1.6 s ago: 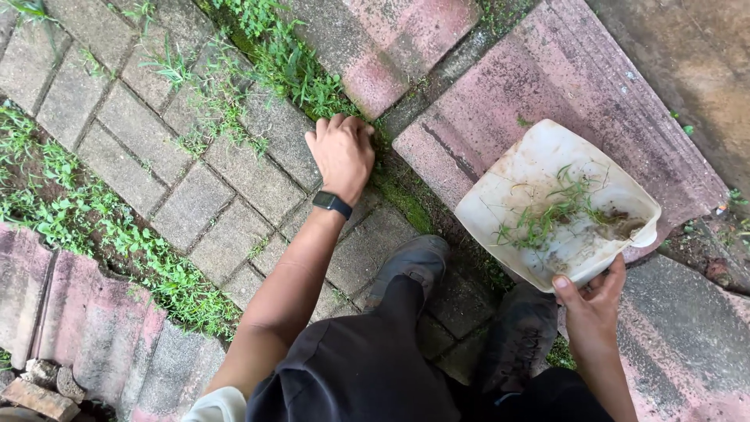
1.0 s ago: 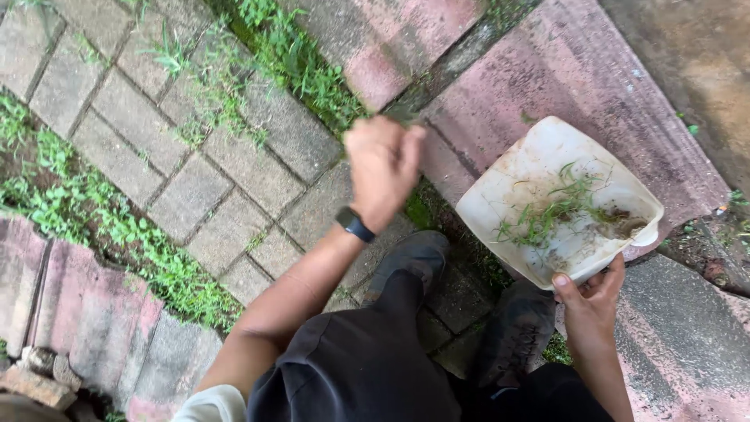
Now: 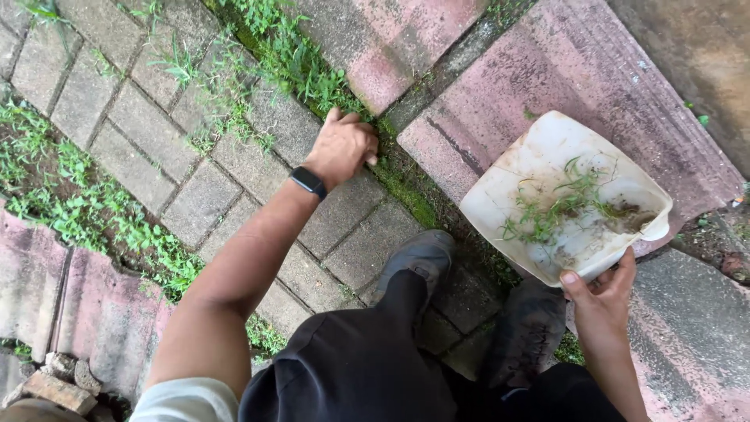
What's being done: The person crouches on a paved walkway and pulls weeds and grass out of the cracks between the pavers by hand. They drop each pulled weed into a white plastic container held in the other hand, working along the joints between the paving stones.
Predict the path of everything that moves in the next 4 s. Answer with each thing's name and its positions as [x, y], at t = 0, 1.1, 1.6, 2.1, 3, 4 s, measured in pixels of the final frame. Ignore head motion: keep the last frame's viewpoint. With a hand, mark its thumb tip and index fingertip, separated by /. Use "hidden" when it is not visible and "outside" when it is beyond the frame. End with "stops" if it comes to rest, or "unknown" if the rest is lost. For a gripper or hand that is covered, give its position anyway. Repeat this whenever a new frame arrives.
white plastic container: [565, 198] [568, 196] [562, 194] [564, 196] [577, 193] [541, 195]
left hand: [376, 155]/[369, 156] [394, 167]/[362, 151] [414, 123]/[427, 130] [478, 212]/[459, 199] [515, 250]/[538, 215] [358, 150]/[358, 153]
right hand: [564, 274]/[628, 240] [564, 276]/[624, 237] [561, 271]/[618, 235] [560, 271]/[618, 237] [565, 271]/[621, 238] [552, 250]/[604, 218]

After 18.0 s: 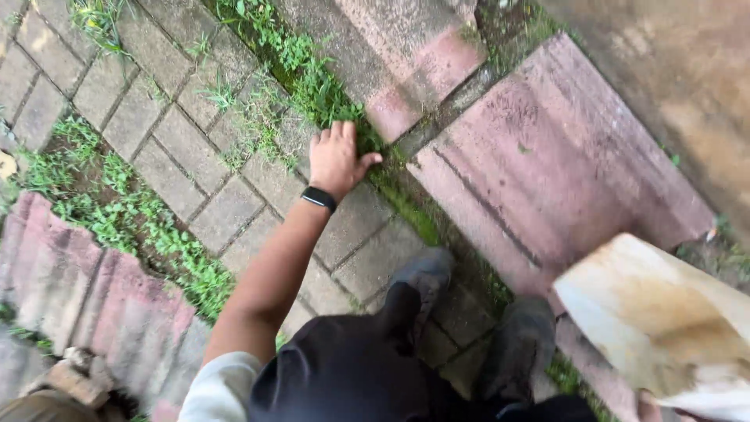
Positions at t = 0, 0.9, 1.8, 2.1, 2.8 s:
white plastic container: hidden [565, 247] [542, 250] [547, 250] [562, 254]
left hand: [380, 160]/[349, 135] [421, 198]/[409, 199] [377, 177]/[353, 148] [369, 165]/[370, 156] [510, 307]/[520, 272]

